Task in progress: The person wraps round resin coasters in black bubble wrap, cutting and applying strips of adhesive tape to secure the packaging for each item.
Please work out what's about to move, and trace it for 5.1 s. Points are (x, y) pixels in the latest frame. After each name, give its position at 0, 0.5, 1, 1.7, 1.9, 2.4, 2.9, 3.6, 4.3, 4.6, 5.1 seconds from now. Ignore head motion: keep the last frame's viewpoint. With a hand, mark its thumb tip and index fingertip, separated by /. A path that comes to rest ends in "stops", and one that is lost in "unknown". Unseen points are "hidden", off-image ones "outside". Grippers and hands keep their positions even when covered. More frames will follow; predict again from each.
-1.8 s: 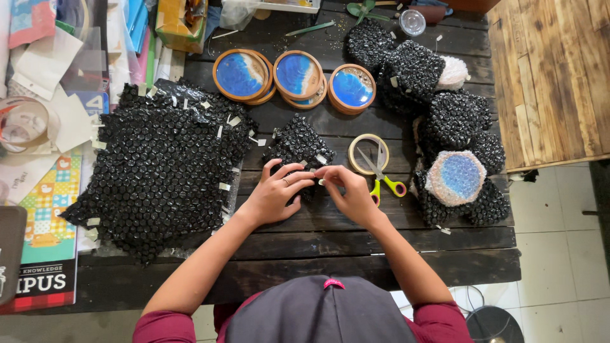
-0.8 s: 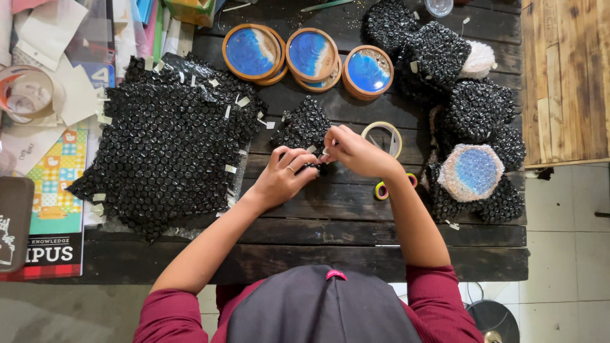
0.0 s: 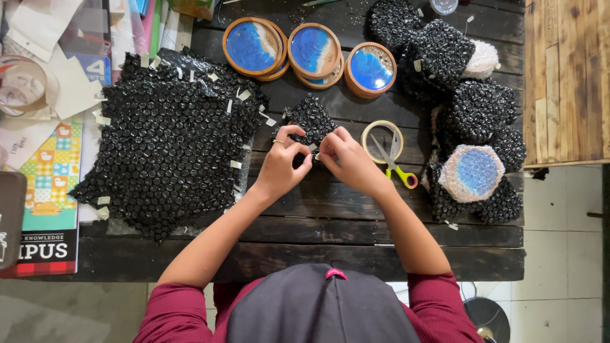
coaster in black bubble wrap: (308, 131) (306, 132) (305, 131) (306, 133) (307, 131) (310, 132) (315, 153) (326, 158) (318, 157) (314, 153) (311, 155)
left hand: (307, 156)/(305, 156) (306, 158)/(301, 160) (306, 159)/(297, 154) (307, 160)/(293, 150) (308, 157)/(294, 148) (304, 149)/(289, 137) (305, 150)/(283, 128) (312, 162)/(307, 145) (315, 167)/(300, 157) (309, 161)/(296, 151) (307, 155)/(294, 152)
right hand: (320, 159)/(324, 152) (315, 158)/(323, 154) (314, 157)/(322, 152) (312, 159)/(321, 113) (312, 158)/(330, 117) (321, 139)/(335, 117) (333, 160)/(342, 139) (341, 171)/(357, 149) (321, 166)/(336, 164) (321, 167)/(327, 168) (323, 166)/(313, 159)

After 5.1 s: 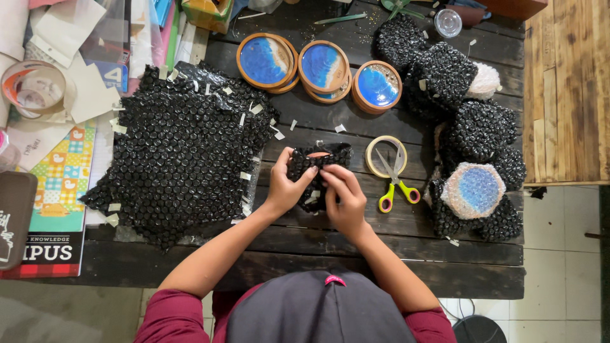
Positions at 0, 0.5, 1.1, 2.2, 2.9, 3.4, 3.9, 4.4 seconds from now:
coaster in black bubble wrap: (318, 169) (325, 177) (322, 180) (316, 182) stops
left hand: (314, 168)/(301, 164) (322, 189)/(304, 176) (322, 189)/(320, 164) (320, 177)/(322, 163) (317, 178)/(319, 163) (318, 181)/(319, 164) (317, 180)/(317, 163) (312, 178)/(317, 161)
right hand: (330, 180)/(321, 173) (359, 191)/(362, 180) (341, 177)/(344, 173) (333, 157)/(333, 159) (331, 174)/(325, 171) (325, 173)/(324, 173) (348, 173)/(318, 170) (332, 172)/(319, 174)

